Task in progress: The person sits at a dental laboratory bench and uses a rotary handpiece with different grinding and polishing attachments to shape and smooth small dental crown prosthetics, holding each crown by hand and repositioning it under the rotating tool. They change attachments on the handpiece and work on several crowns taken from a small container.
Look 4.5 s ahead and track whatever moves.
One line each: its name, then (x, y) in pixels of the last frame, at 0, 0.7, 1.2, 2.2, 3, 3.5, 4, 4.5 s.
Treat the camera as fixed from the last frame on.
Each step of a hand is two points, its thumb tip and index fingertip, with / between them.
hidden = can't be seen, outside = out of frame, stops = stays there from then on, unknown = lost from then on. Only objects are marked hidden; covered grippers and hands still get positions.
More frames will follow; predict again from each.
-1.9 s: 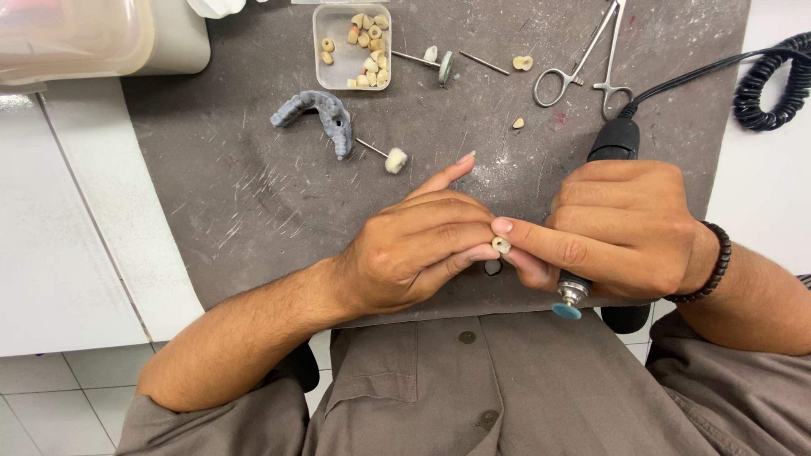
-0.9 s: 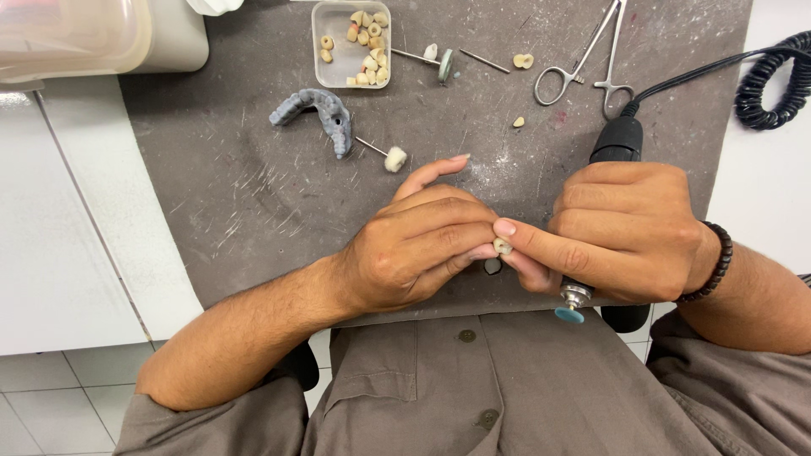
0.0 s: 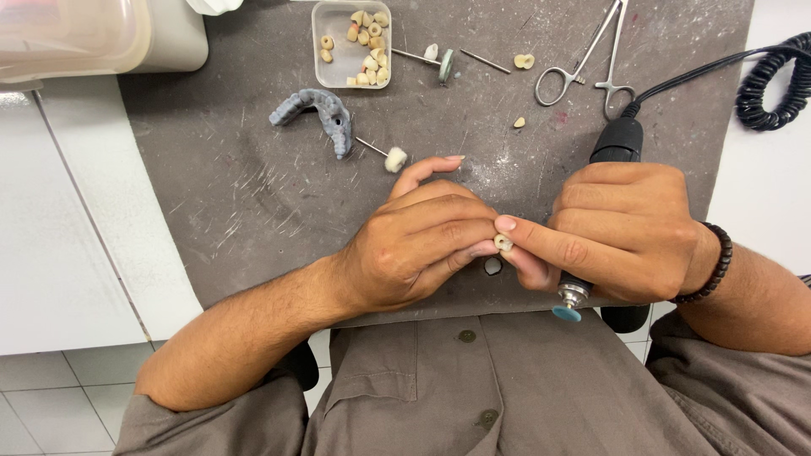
black rotary handpiece with blue disc: (599, 210) (599, 210) (599, 209) (644, 170) (608, 195) (605, 206) (603, 217) (607, 230)
small ivory dental crown: (503, 242) (502, 240) (504, 238) (544, 200) (516, 214) (500, 226) (503, 252) (504, 262)
left hand: (495, 251)/(500, 232) (492, 248)/(498, 230) (495, 253)/(494, 234) (455, 182)/(452, 173) (490, 228)/(500, 192) (480, 232)/(500, 213) (492, 259)/(513, 244) (488, 270)/(508, 259)
right hand: (507, 252)/(502, 221) (506, 245)/(501, 222) (506, 249)/(503, 222) (559, 221)/(559, 186) (532, 229)/(527, 206) (509, 241)/(519, 214) (517, 271)/(520, 241) (541, 287)/(520, 251)

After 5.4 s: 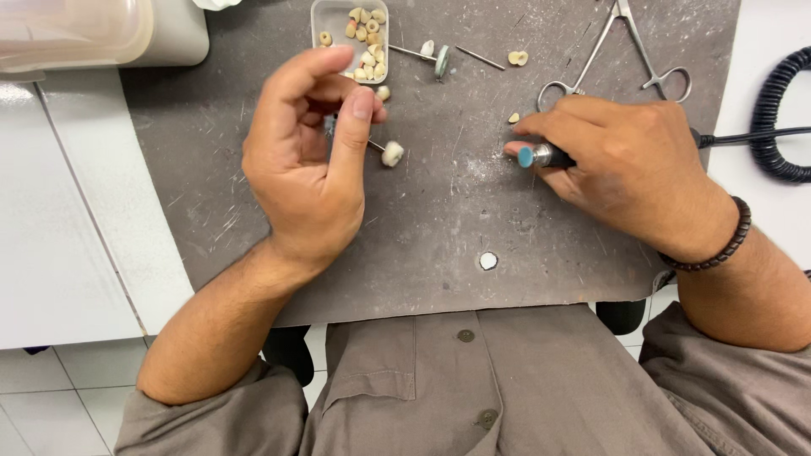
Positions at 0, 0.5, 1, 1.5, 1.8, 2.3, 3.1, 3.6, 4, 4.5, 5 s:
black rotary handpiece with blue disc: (606, 147) (606, 149) (595, 167) (586, 191) (587, 189) (574, 191) (574, 194) (595, 183) (590, 199) stops
small ivory dental crown: (383, 92) (383, 92) (427, 146) (472, 201) (488, 231) (487, 229) (491, 234) (502, 236) (491, 219) stops
small clear container of crowns: (350, 39) (348, 34) (363, 21) stops
left hand: (363, 99)/(362, 80) (339, 109)/(320, 91) (438, 159)/(442, 134) (472, 216)/(468, 192) (482, 246)/(479, 224) (481, 253)/(479, 231) (480, 252)/(482, 230) (482, 244)/(499, 223) (477, 231)/(487, 210) (477, 226)/(488, 208) (482, 235)/(485, 212)
right hand: (513, 154)/(529, 134) (503, 157)/(530, 145) (499, 179)/(519, 159) (492, 232)/(517, 204) (478, 280)/(550, 219) (462, 275)/(540, 222) (465, 276)/(543, 226) (480, 257)/(547, 215) (498, 230)/(506, 207) (507, 218)/(508, 203) (512, 221)/(501, 201)

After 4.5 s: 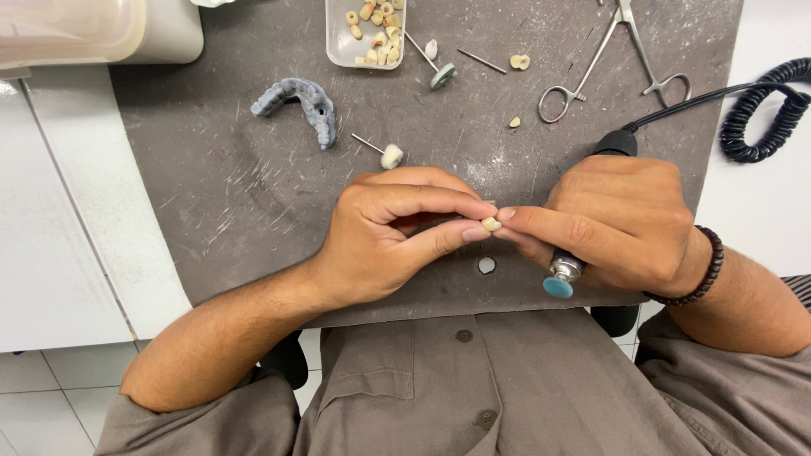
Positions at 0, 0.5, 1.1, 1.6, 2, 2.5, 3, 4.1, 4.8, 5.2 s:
black rotary handpiece with blue disc: (590, 206) (587, 207) (561, 177) (593, 124) (569, 122) (556, 127) (565, 128) (600, 93) (658, 20) outside
small ivory dental crown: (490, 224) (490, 225) (466, 204) (468, 199) (469, 196) (469, 205) (476, 209) hidden hidden hidden
left hand: (477, 232)/(488, 214) (482, 241)/(485, 218) (464, 208)/(452, 199) (463, 194)/(459, 181) (465, 204)/(458, 162) (469, 211)/(469, 164) (468, 219)/(470, 164) (436, 173)/(441, 163) (428, 131)/(438, 112) (444, 94)/(441, 80)
right hand: (506, 225)/(509, 210) (512, 227)/(502, 208) (503, 211)/(485, 184) (486, 215)/(535, 155) (471, 229)/(540, 169) (464, 230)/(530, 177) (469, 240)/(539, 178) (494, 138)/(542, 112) unknown

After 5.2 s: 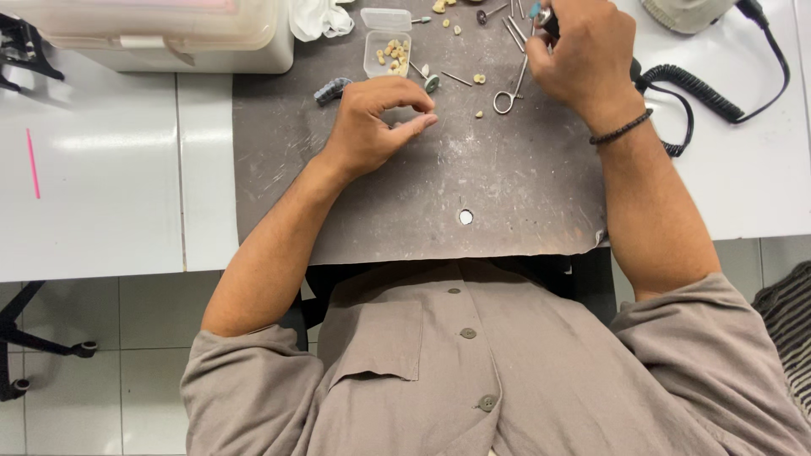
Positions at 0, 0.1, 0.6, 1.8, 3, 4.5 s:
black rotary handpiece with blue disc: (577, 41) (573, 46) (562, 61) (551, 112) (546, 123) (545, 121)
small ivory dental crown: hidden hidden (436, 69) (474, 113) (479, 131) (464, 112)
left hand: (438, 116)/(435, 106) (435, 106)/(434, 93) (435, 75)/(442, 60) (468, 124)/(467, 105) (475, 145)/(474, 125) (455, 122)/(472, 99)
right hand: (541, 20)/(531, 3) (538, 25)/(529, 6) (509, 47)/(514, 28) (463, 145)/(509, 116) (452, 172)/(518, 144) (475, 128)/(478, 109)

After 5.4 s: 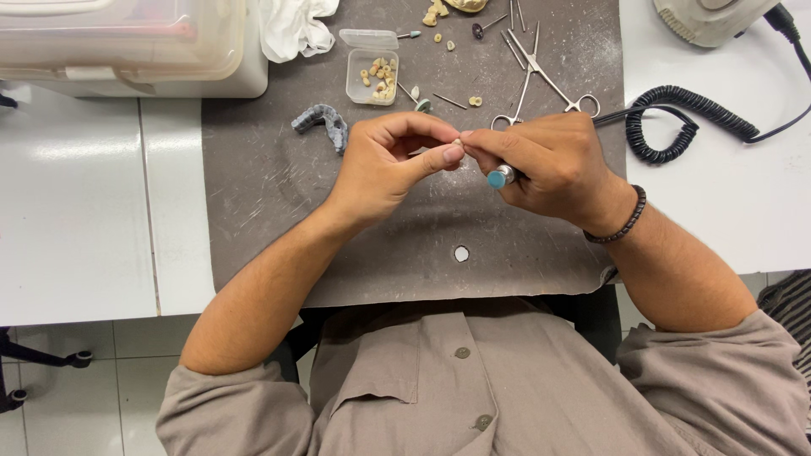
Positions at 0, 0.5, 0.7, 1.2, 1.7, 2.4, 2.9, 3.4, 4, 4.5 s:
black rotary handpiece with blue disc: (545, 151) (553, 151) (555, 145) (547, 156) (545, 156) (566, 147) (543, 161) (538, 169) (546, 165) (546, 167)
small ivory dental crown: (456, 143) (462, 147) (464, 148) (479, 169) (478, 168) (467, 158) (468, 168) stops
left hand: (451, 153)/(454, 142) (451, 157)/(455, 146) (457, 160)/(458, 149) (471, 186)/(470, 170) (470, 184)/(469, 171) (460, 171)/(465, 151) (471, 175)/(460, 160) (470, 188)/(462, 169) stops
right hand: (483, 148)/(469, 136) (476, 147)/(473, 135) (467, 168)/(484, 141) (454, 210)/(512, 174) (452, 209)/(508, 176) (477, 160)/(477, 142) (454, 210)/(511, 173) (443, 214)/(508, 185) (443, 213)/(509, 178) (443, 210)/(506, 184)

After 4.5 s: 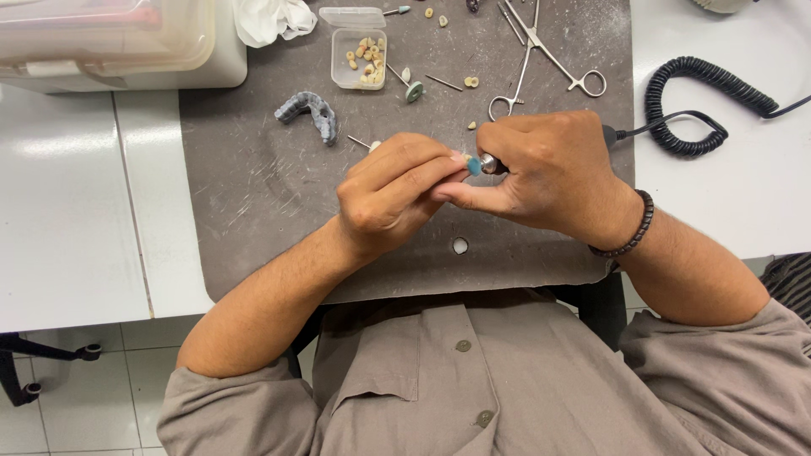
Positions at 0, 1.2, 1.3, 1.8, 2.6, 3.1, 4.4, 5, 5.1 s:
black rotary handpiece with blue disc: (547, 149) (562, 136) (562, 134) (559, 128) (577, 121) (591, 108) (467, 108) (552, 15) (557, 6)
left hand: (466, 172)/(459, 156) (464, 169)/(470, 145) (463, 166)/(469, 143) (469, 170)/(472, 150) (467, 162)/(467, 144) (410, 135)/(402, 132) (465, 118)/(461, 81) (621, 56)/(594, 75) (635, 38)/(583, 70)
right hand: (440, 199)/(506, 169) (480, 159)/(487, 151) (481, 161)/(489, 150) (458, 201)/(524, 152) (457, 192)/(537, 142) (496, 110)/(539, 101) (458, 132)/(489, 71) (489, 99)/(512, 99) (493, 97)/(521, 102)

